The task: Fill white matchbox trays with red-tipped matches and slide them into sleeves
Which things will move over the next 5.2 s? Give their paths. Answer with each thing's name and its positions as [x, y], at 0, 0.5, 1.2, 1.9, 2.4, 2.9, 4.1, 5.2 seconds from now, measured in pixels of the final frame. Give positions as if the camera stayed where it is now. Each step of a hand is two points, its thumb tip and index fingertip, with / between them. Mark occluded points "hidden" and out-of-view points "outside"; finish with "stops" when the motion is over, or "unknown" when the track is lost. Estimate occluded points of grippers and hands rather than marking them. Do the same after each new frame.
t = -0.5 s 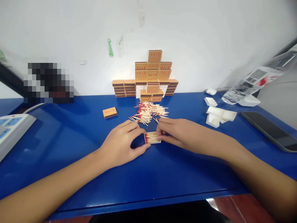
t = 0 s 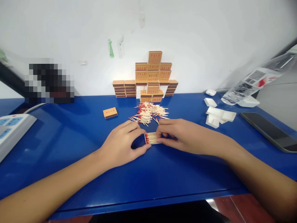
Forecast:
red-tipped match: [156, 121] [156, 121] [156, 122] [152, 136] hidden hidden hidden hidden
right hand: [159, 140]/[161, 143] [160, 139]/[160, 144] [159, 122]/[163, 125] [155, 134]/[159, 136] [154, 134]/[158, 136] [158, 127]/[163, 129] [156, 136]/[158, 137] [160, 121]/[161, 123]

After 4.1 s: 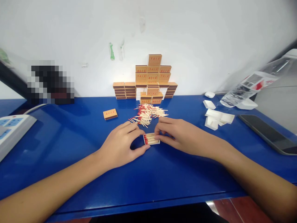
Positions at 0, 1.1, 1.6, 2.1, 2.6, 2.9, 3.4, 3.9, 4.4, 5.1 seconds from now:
white matchbox tray: [152, 139] [151, 138] [151, 136] [151, 137] [151, 139] [151, 138] [151, 138] [152, 124] [154, 124] [155, 122]
orange matchbox sleeve: [110, 114] [110, 114] [110, 114] [110, 114] [110, 114] [110, 114] [113, 115] [131, 122] [138, 124] [143, 124]
few red-tipped matches: hidden [162, 121] [164, 120] [156, 125] [151, 136] hidden hidden hidden hidden hidden
left hand: [148, 144]/[145, 137] [148, 145]/[145, 136] [148, 142]/[146, 133] [148, 143]/[145, 135] [148, 144]/[145, 136] [148, 144]/[145, 136] [125, 118]/[118, 108] [134, 127]/[135, 118] [138, 131]/[140, 117] [142, 137]/[142, 117]
right hand: [155, 137]/[158, 139] [160, 122]/[160, 125] [168, 119]/[171, 120] [160, 126]/[164, 128] [156, 134]/[158, 135] [158, 130]/[160, 132] [156, 144]/[155, 136] [157, 131]/[155, 123] [160, 130]/[155, 120] [156, 130]/[151, 118]

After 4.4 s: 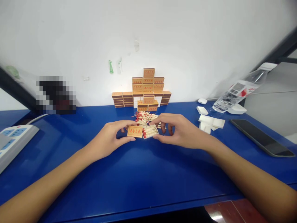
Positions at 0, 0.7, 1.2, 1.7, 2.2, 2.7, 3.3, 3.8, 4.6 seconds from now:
orange matchbox sleeve: [135, 131] [140, 132] [135, 121] [124, 90] [127, 91] stops
orange matchbox sleeve: [167, 92] [167, 92] [167, 92] [167, 92] [167, 92] [175, 88] [142, 141] [123, 131] [117, 130]
white matchbox tray: [206, 120] [206, 120] [206, 120] [206, 120] [206, 120] [206, 120] [206, 120] [206, 119] [191, 110]
left hand: [135, 138]/[138, 125] [139, 144]/[139, 125] [134, 128]/[130, 116] [124, 92]/[123, 89] [129, 104]/[128, 104] [125, 120]/[127, 116] [143, 148]/[141, 140] [121, 135]/[120, 132] [130, 132]/[124, 128]
right hand: [155, 137]/[151, 127] [152, 137]/[147, 126] [142, 146]/[141, 115] [157, 120]/[153, 114] [171, 92]/[172, 92] [175, 88]/[176, 90] [153, 127]/[159, 134] [199, 121]/[203, 118] [188, 112]/[188, 115]

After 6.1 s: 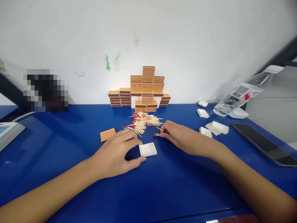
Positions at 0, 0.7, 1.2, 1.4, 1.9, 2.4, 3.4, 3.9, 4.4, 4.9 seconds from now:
white matchbox tray: [148, 149] [148, 151] [146, 146] [144, 145] [148, 151] [147, 151] [146, 148] stops
small bunch of red-tipped matches: [158, 134] [148, 151] hidden hidden hidden hidden hidden hidden hidden hidden
few red-tipped matches: hidden hidden hidden hidden [156, 124] [155, 127] [148, 149] [149, 148] [149, 148] hidden
left hand: [143, 157]/[144, 148] [145, 158]/[144, 149] [143, 152]/[142, 143] [143, 151]/[141, 143] [144, 157]/[144, 147] [144, 157]/[144, 148] [144, 153]/[142, 145] [144, 155]/[143, 146] [144, 156]/[142, 147] [144, 153]/[142, 145]
right hand: [160, 134]/[165, 138] [153, 136]/[146, 136] [152, 136]/[153, 139] [147, 142]/[148, 146] [162, 122]/[159, 121] [159, 127]/[161, 129] [155, 147]/[160, 146] [155, 147]/[158, 149] [154, 145]/[157, 149] [161, 139]/[160, 138]

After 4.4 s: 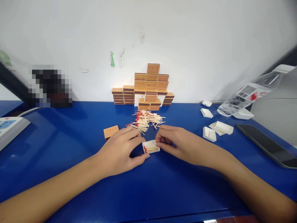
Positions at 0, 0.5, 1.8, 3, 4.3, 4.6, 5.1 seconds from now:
white matchbox tray: [151, 147] [149, 145] [151, 146] [149, 149] [149, 152] stops
left hand: [147, 154]/[145, 145] [147, 151]/[145, 143] [147, 152]/[146, 143] [149, 156]/[147, 148] stops
right hand: [158, 143]/[160, 147] [165, 138]/[163, 136] [162, 128]/[165, 129] [150, 153]/[151, 155] [152, 155]/[153, 157] [152, 149]/[152, 151] [156, 150]/[156, 154]

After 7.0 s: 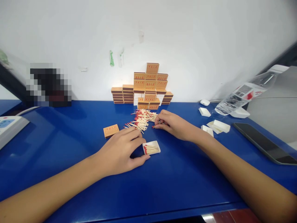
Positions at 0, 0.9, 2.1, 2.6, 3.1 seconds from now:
small bunch of red-tipped matches: [157, 126] [150, 144] hidden hidden hidden
right hand: [156, 125]/[157, 126] [154, 136]/[154, 140] [156, 140]/[157, 144] [160, 136]/[163, 139] [152, 131]/[152, 134]

